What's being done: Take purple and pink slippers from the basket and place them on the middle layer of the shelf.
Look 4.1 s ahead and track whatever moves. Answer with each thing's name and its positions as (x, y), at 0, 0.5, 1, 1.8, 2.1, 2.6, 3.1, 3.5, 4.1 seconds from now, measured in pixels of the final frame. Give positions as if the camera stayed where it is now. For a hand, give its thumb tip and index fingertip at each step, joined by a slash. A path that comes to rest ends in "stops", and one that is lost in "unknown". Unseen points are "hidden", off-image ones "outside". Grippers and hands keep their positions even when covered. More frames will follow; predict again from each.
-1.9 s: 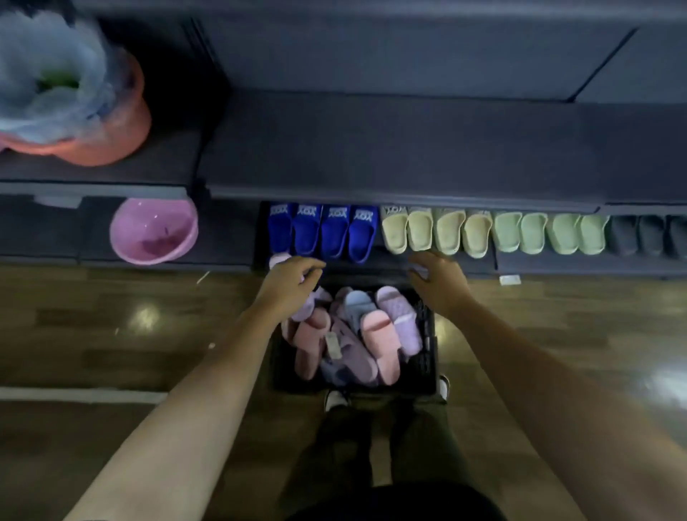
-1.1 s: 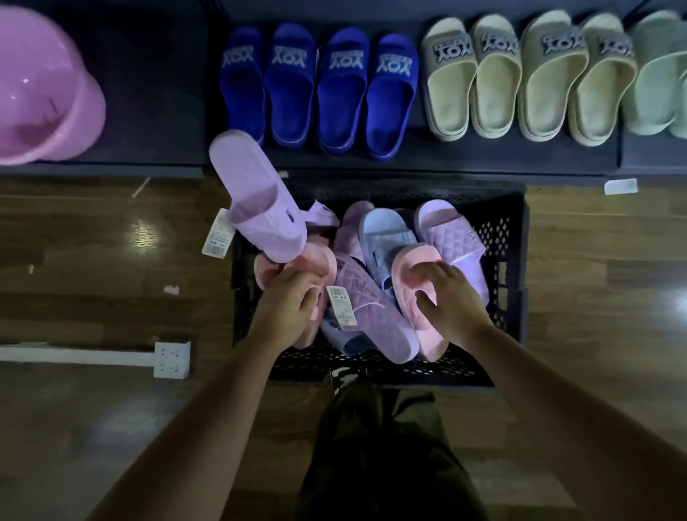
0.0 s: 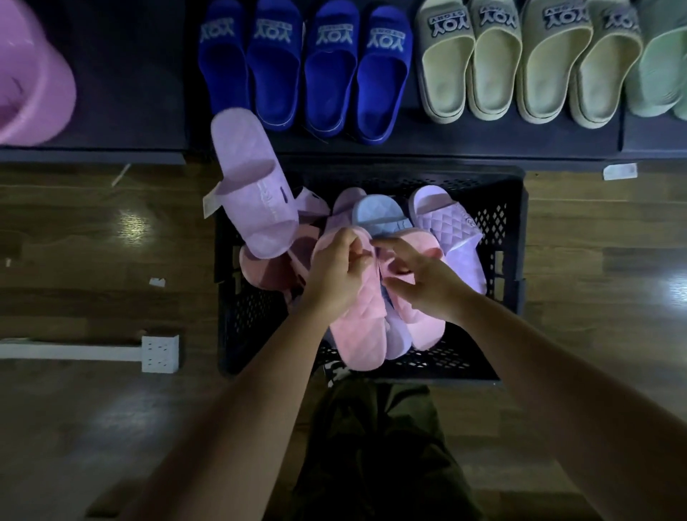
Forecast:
pink quilted slipper: (356, 303) (364, 287) (455, 255) (453, 261) (451, 260) (446, 260) (450, 261) (450, 259) (408, 248)
pink quilted slipper: (419, 292) (426, 298) (489, 317) (484, 320) (481, 320) (474, 319) (476, 315) (480, 314) (464, 265)
purple slipper with tag: (254, 183) (249, 177) (272, 228) (304, 299) (316, 310) (312, 332) (303, 327) stops
purple quilted slipper: (310, 205) (310, 205) (310, 205) (303, 226) (302, 250) (303, 259) stops
left hand: (366, 254)/(358, 252) (305, 222)/(304, 204) (269, 215)/(246, 199) (269, 282)/(279, 277) (285, 302)/(277, 285) (303, 326)/(299, 283) (294, 285)/(293, 286) (305, 290)/(302, 286) (311, 305)/(303, 296)
right hand: (384, 279)/(372, 243) (381, 267)/(387, 270) (494, 234)/(483, 245) (489, 240)/(478, 245) (487, 238)/(476, 241) (485, 236)/(478, 250) (492, 246)/(486, 255) (489, 249)/(491, 240) (442, 228)/(438, 209)

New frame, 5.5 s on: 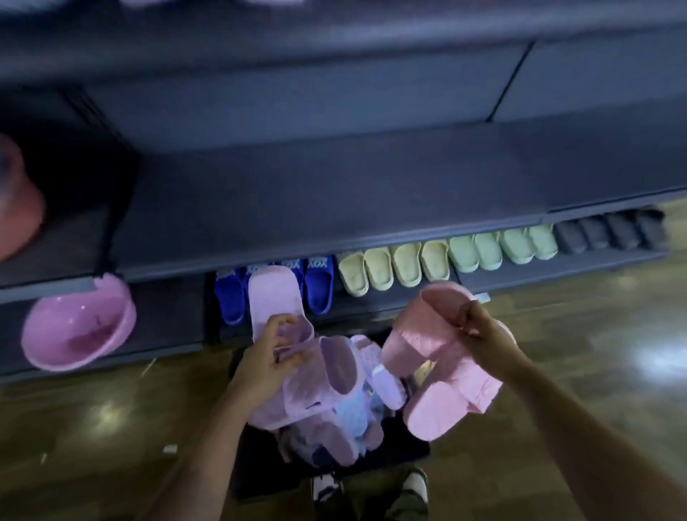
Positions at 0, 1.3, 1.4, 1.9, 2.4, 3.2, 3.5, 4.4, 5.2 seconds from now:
pink quilted slipper: (425, 328) outside outside outside outside outside stops
pink quilted slipper: (459, 387) outside outside outside outside outside stops
purple slipper with tag: (308, 381) outside outside outside outside outside outside outside outside
purple quilted slipper: (278, 308) outside outside outside outside outside outside outside outside
left hand: (308, 351)/(304, 323) outside outside outside outside outside outside outside outside
right hand: (459, 339)/(460, 322) outside outside outside outside outside outside outside outside

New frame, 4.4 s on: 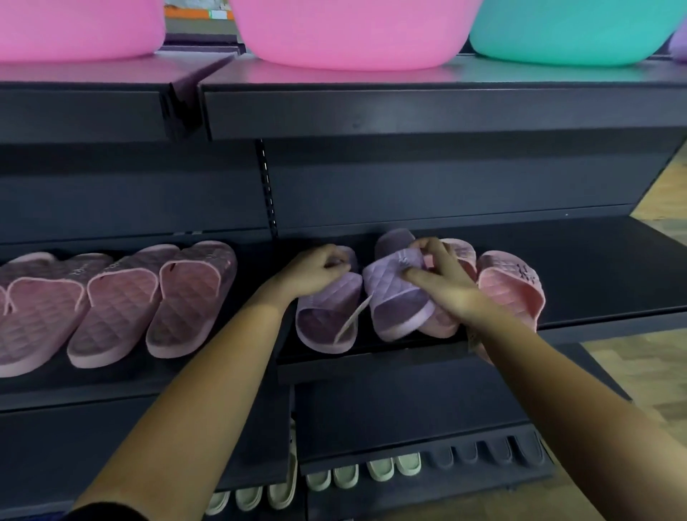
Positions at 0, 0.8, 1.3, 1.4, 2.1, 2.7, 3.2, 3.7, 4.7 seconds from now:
pink quilted slipper: (451, 281) (451, 281) (451, 281) (451, 281) (451, 281) (451, 281) (449, 288) (429, 282) (404, 281)
pink quilted slipper: (510, 295) (510, 295) (510, 295) (510, 295) (510, 295) (510, 295) (502, 311) (476, 286) (433, 279)
purple slipper with tag: (398, 286) (358, 270) (342, 268) (340, 275) (346, 293) (316, 287) stops
purple quilted slipper: (328, 301) (374, 205) (281, 254) (287, 267) (290, 289) (263, 292) stops
left hand: (344, 266)/(350, 262) (352, 216)/(350, 220) (302, 239)/(304, 238) (305, 248)/(304, 247) (277, 282)/(270, 252) (230, 283)/(235, 256) (422, 278)/(423, 267) (409, 279)/(395, 261) (384, 272)/(358, 247)
right hand: (401, 272)/(409, 253) (443, 219)/(429, 234) (375, 230)/(362, 229) (373, 238)/(357, 236) (365, 276)/(356, 253) (342, 269)/(338, 249) (536, 283)/(521, 281) (500, 257)/(496, 250) (458, 275)/(448, 250)

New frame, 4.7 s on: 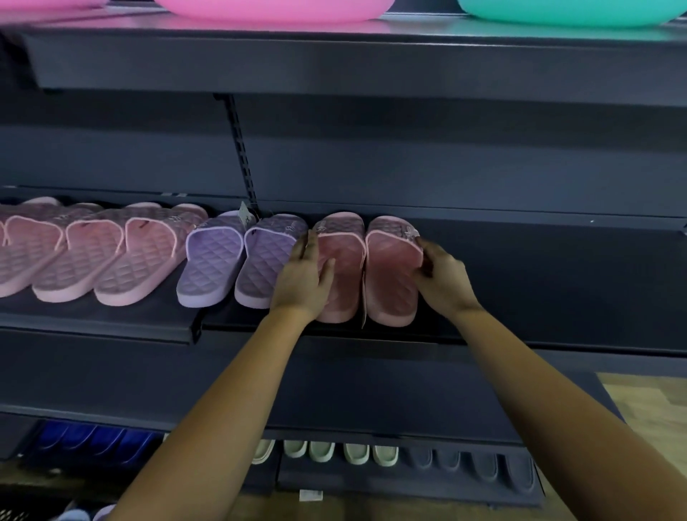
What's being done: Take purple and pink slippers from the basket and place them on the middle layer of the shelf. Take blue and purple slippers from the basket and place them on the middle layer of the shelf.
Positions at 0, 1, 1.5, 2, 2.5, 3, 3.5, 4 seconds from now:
left hand: (330, 256)/(311, 226) outside outside outside outside outside outside outside
right hand: (414, 271)/(412, 242) outside outside outside outside outside outside outside

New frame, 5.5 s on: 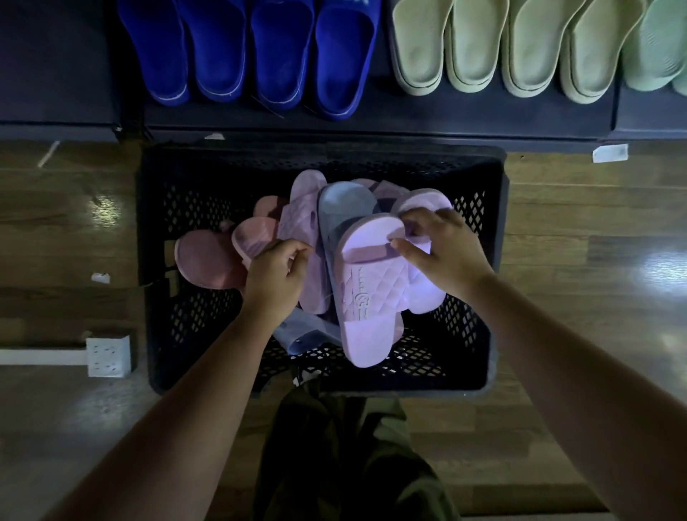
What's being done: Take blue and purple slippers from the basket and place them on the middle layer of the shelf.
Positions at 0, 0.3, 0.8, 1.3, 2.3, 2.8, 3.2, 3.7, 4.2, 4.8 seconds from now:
lilac quilted slipper: (371, 288) (375, 291) (404, 296) (389, 300) (381, 310) (386, 310) (468, 315) hidden hidden hidden
lilac quilted slipper: (424, 252) (431, 255) (472, 254) (459, 256) (458, 279) (450, 282) (583, 277) hidden hidden hidden
light blue quilted slipper: (346, 220) (346, 220) (346, 220) (346, 220) (377, 228) (379, 227) (418, 188) hidden hidden hidden
light blue quilted slipper: (306, 332) (306, 332) (306, 332) (300, 329) (309, 279) (318, 285) (357, 342) hidden hidden hidden
left hand: (304, 250)/(310, 248) (296, 249)/(305, 247) (292, 266)/(293, 267) (271, 307)/(265, 304) (356, 217)/(360, 197) (367, 228)/(366, 219) (378, 178)/(381, 159) unknown
right hand: (393, 239)/(402, 220) (394, 237)/(397, 219) (447, 248)/(448, 235) (424, 258)/(430, 245) (421, 271)/(433, 247) (430, 273)/(438, 253) (574, 290)/(584, 280) unknown

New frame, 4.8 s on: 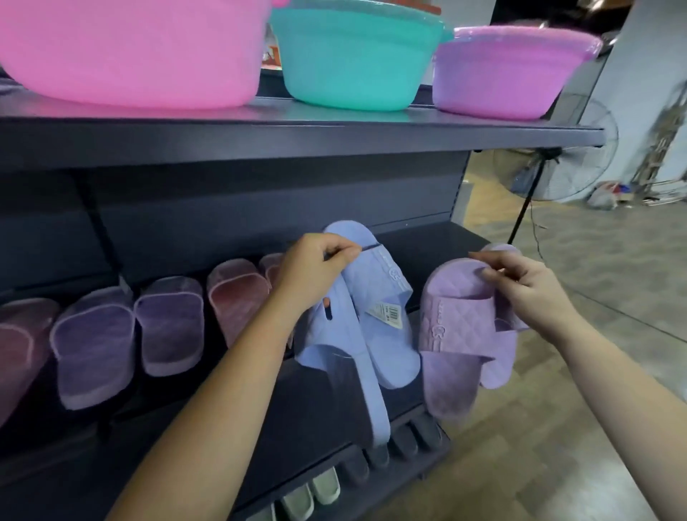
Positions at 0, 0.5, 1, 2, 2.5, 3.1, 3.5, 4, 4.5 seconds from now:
lilac quilted slipper: (456, 336) (464, 254) (452, 252) (452, 252) (452, 252) (458, 263) (446, 258) (426, 249) (434, 243)
lilac quilted slipper: (500, 320) (495, 249) (477, 257) (477, 257) (477, 257) (479, 254) (463, 255) (446, 245) (462, 238)
light blue quilted slipper: (376, 301) (406, 258) (400, 270) (399, 276) (387, 261) (411, 251) (411, 251) (411, 251) (407, 257)
light blue quilted slipper: (343, 354) (397, 274) (389, 274) (368, 288) (347, 276) (345, 270) (345, 270) (345, 270) (351, 273)
left hand: (354, 249)/(357, 254) (388, 211)/(386, 221) (356, 222)/(351, 227) (363, 245)/(350, 252) (346, 235)/(336, 244) (448, 249)/(423, 243) (433, 241)/(411, 237) (408, 234)/(390, 231) (363, 254)/(338, 258)
right hand: (482, 272)/(472, 258) (465, 202)/(456, 200) (429, 220)/(422, 221) (397, 256)/(383, 247) (386, 247)/(377, 240) (494, 241)/(480, 237) (477, 238)/(465, 232) (454, 231)/(444, 227) (389, 242)/(377, 234)

